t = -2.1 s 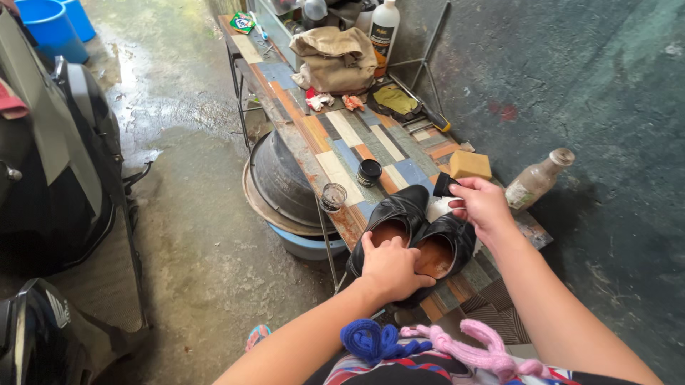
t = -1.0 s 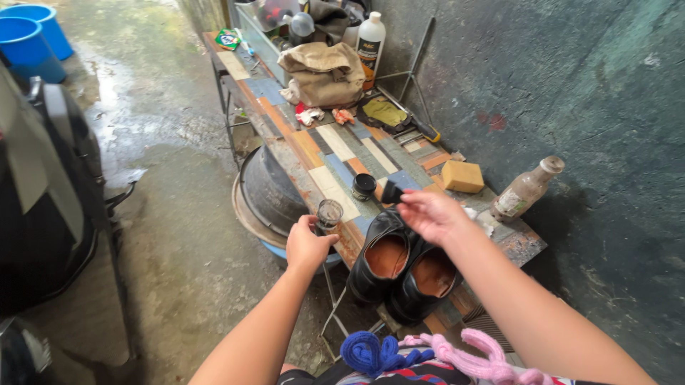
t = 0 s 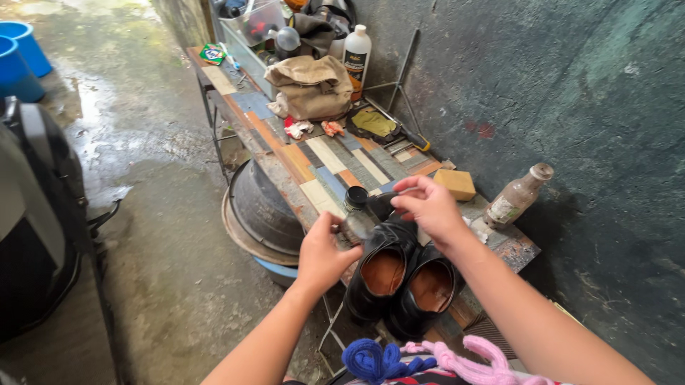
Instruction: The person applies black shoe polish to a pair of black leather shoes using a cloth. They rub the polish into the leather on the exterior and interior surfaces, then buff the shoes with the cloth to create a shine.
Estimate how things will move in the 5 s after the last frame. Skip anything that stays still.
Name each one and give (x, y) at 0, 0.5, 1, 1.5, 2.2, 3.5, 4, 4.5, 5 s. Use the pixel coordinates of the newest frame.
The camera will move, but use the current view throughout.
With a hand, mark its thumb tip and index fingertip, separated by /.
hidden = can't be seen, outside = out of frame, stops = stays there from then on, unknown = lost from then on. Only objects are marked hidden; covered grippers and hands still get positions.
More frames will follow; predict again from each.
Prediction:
black sponge applicator: (381, 205) (400, 191) (406, 192) (413, 203) (387, 215) (295, 207) (289, 197) hidden hidden
clear plastic polish cap: (358, 226) (379, 208) (379, 209) (381, 214) (382, 222) (292, 213) (285, 204) (358, 194) (400, 188)
black shoe polish jar: (355, 198) (355, 198) (355, 198) (355, 198) (355, 198) (376, 187) (306, 173) (400, 190) (474, 203)
left hand: (361, 246)/(340, 227) (386, 227)/(362, 200) (387, 227)/(362, 196) (386, 233)/(371, 197) (393, 243)/(367, 212) (307, 229)/(278, 209) (300, 221)/(268, 198) (366, 219)/(347, 176) (409, 203)/(389, 174)
right hand: (396, 199)/(395, 189) (419, 188)/(417, 176) (418, 183)/(412, 167) (410, 196)/(413, 184) (381, 178)/(383, 174) (377, 202)/(397, 179) (340, 195)/(347, 154) (396, 218)/(399, 166) (434, 228)/(449, 179)

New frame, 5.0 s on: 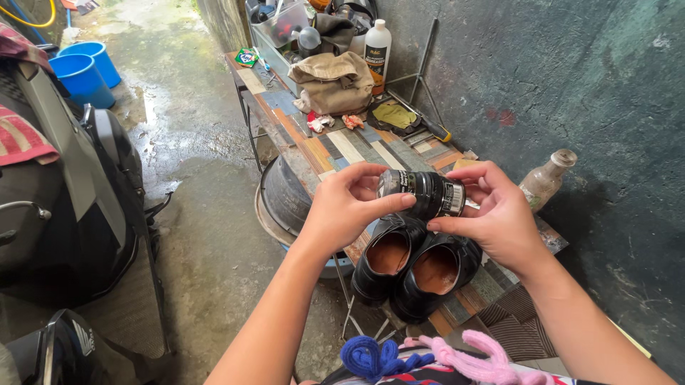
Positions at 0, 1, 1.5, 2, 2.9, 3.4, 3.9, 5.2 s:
clear plastic polish cap: (398, 188) (401, 200) (397, 207) (399, 190) (394, 184) (394, 187) (400, 189) (406, 195)
black shoe polish jar: (441, 197) (445, 201) (443, 209) (444, 190) (443, 194) (439, 200) (442, 195) (442, 217)
left hand: (406, 203)/(388, 175) (405, 217)/(393, 187) (387, 172)/(387, 220) (402, 172)/(393, 199) (407, 181)/(388, 173) (403, 172)/(387, 173) (378, 159)/(382, 175) (421, 209)/(419, 174)
right hand: (435, 227)/(448, 177) (443, 228)/(448, 178) (437, 240)/(449, 188) (444, 191)/(444, 169) (449, 177)/(429, 168) (443, 177)/(417, 174) (418, 222)/(430, 167) (450, 182)/(416, 189)

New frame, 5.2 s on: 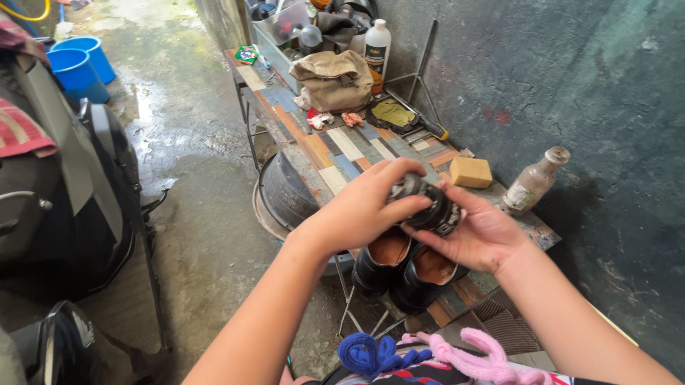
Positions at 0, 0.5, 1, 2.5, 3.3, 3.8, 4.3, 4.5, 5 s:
clear plastic polish cap: (407, 192) (345, 185) (363, 184) (383, 193) stops
black shoe polish jar: (441, 214) (393, 202) (365, 196) (380, 207) stops
white cloth: (441, 213) (441, 213) (441, 213) (420, 208) (437, 221) (500, 263) (532, 273) (530, 264) (490, 232)
black leather shoe (right of pair): (428, 275) (428, 275) (428, 275) (428, 275) (428, 275) (428, 275) (450, 254) (468, 277) (449, 241)
left hand: (422, 206)/(419, 171) (349, 199)/(346, 174) (365, 200)/(362, 176) (432, 192)/(453, 196) (422, 196)/(459, 193) (441, 265)/(424, 262) (441, 282)/(437, 282) (457, 247)/(445, 249) (426, 207)/(442, 218)
right hand: (449, 180)/(415, 187) (501, 221)/(483, 225) (488, 219)/(480, 219) (453, 208)/(445, 198) (452, 222)/(432, 226) (525, 252)/(514, 244) (564, 254)/(545, 248) (565, 251)/(551, 243) (513, 245)/(506, 231)

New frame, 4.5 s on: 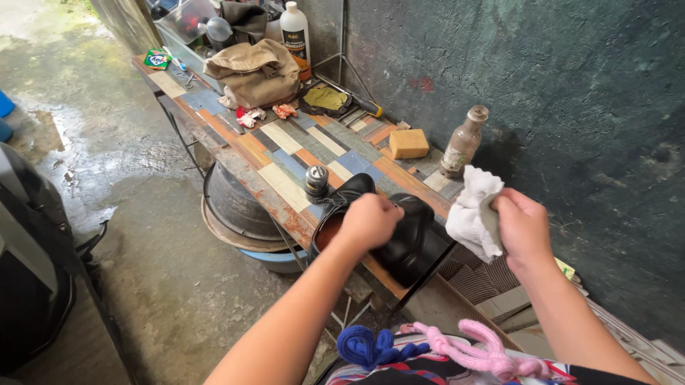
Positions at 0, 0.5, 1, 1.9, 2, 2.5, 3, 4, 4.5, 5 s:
white cloth: (474, 214) (429, 192) (419, 192) (403, 212) (396, 194) (415, 191) (375, 206) (374, 219) (398, 201) (468, 268)
black leather shoe (right of pair): (412, 241) (390, 209) (366, 211) (358, 232) (356, 229) (363, 191) (359, 181) (358, 184) (360, 197) (424, 234)
left hand: (399, 213)/(390, 218) (363, 180)/(382, 188) (341, 198)/(359, 198) (333, 217)/(350, 221) (334, 216)/(350, 219) (333, 182)/(350, 182) (345, 180)/(355, 181) (340, 178)/(351, 183) (343, 183)/(354, 189) (423, 247)/(410, 207)
right hand: (495, 198)/(483, 193) (439, 204)/(430, 191) (436, 176)/(432, 167) (424, 203)/(411, 196) (426, 199)/(408, 186) (418, 191)/(419, 181) (383, 204)/(384, 193) (401, 244)/(398, 243) (417, 230)/(407, 225) (481, 217)/(467, 213)

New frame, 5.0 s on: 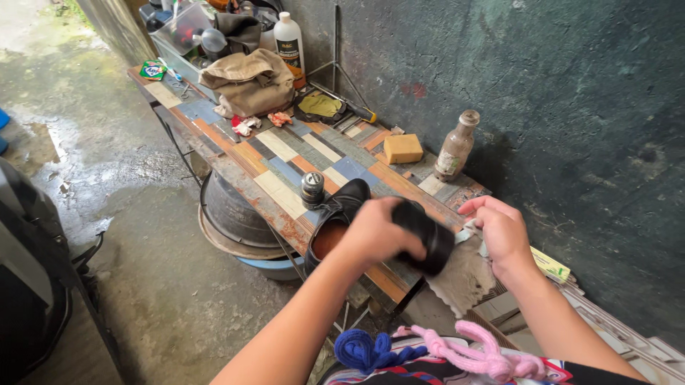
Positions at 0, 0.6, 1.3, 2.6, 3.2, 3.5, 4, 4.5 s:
white cloth: (466, 269) (426, 300) (415, 292) (417, 231) (358, 209) (364, 192) (429, 194) (421, 191)
black leather shoe (left of pair): (335, 225) (335, 225) (343, 228) (351, 236) stops
black leather shoe (right of pair): (421, 236) (394, 239) (387, 255) (353, 254) stops
left hand: (419, 249)/(406, 210) (377, 298)/(396, 279) (342, 283)/(353, 261) (368, 293)/(353, 258) (364, 293)/(349, 259) (365, 296)/(350, 267) (366, 285)/(321, 245) (352, 268)/(360, 273)
right hand: (477, 218)/(463, 215) (400, 268)/(412, 281) (415, 266)/(418, 276) (442, 230)/(427, 221) (380, 222)/(368, 215) (383, 201)/(375, 193) (452, 188)/(451, 181) (437, 173)/(435, 176)

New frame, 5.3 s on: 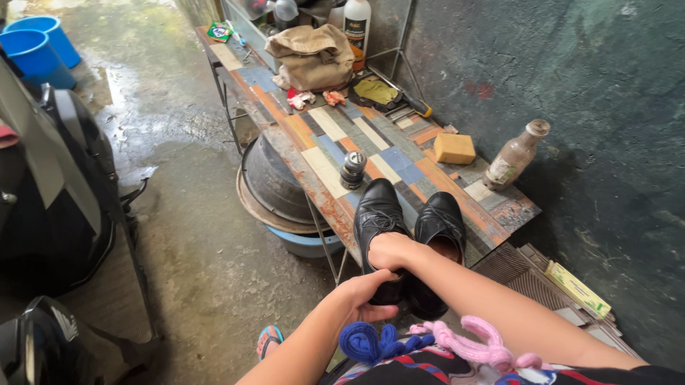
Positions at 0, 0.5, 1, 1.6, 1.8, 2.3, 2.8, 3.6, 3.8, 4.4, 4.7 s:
white cloth: hidden hidden (378, 264) (387, 268) (398, 260) (370, 261) (380, 262) hidden hidden hidden hidden
left hand: (394, 275)/(393, 286) (387, 273)/(385, 280) (392, 275)/(362, 289) (396, 275)/(358, 278) (396, 273)/(362, 278) (358, 258)/(382, 280) (373, 250)/(395, 286) (379, 263)/(358, 247) (384, 270)/(358, 249) (367, 263)/(362, 243) (369, 265)/(358, 244)
right hand: (378, 258)/(381, 260) (383, 269)/(384, 264) (389, 269)/(382, 265) (401, 268)/(396, 271) (390, 253)/(380, 259) (377, 269)/(380, 263) (380, 261)/(377, 262) (378, 265)/(383, 261) (382, 275)/(389, 270) (377, 273)/(381, 271) (365, 265)/(372, 261)

